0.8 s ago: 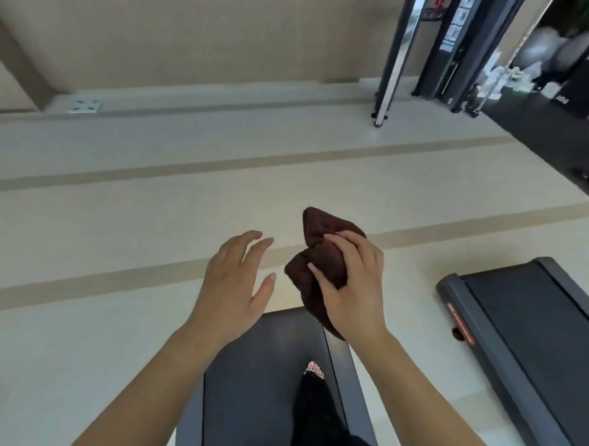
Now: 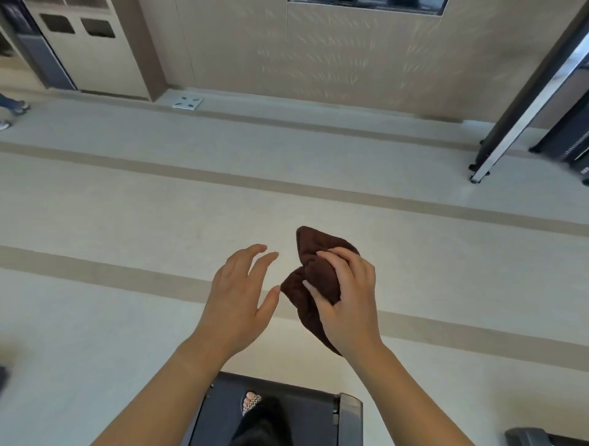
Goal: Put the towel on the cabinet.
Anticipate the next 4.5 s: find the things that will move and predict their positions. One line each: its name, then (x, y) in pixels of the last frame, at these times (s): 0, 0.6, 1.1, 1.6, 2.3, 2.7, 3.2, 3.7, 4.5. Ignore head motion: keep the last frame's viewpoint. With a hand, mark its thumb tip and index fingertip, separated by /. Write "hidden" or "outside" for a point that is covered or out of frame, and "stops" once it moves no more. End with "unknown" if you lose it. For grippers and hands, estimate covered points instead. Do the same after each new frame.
dark brown towel: (319, 280) (272, 196) (279, 155) (258, 116) (223, 77) (199, 57) (175, 37) (173, 30) (121, 14)
left hand: (278, 285)/(274, 257) (232, 193)/(232, 184) (259, 151)/(258, 148) (242, 111)/(242, 112) (208, 72)/(207, 75) (188, 54)/(187, 59) (163, 31)/(163, 35) (162, 22)/(163, 26) (110, 7)/(109, 11)
right hand: (306, 279)/(315, 253) (263, 194)/(270, 179) (274, 156)/(278, 145) (254, 116)/(258, 108) (220, 77)/(222, 72) (196, 57)/(197, 54) (172, 36)/(174, 34) (170, 29)/(172, 28) (118, 13)/(119, 13)

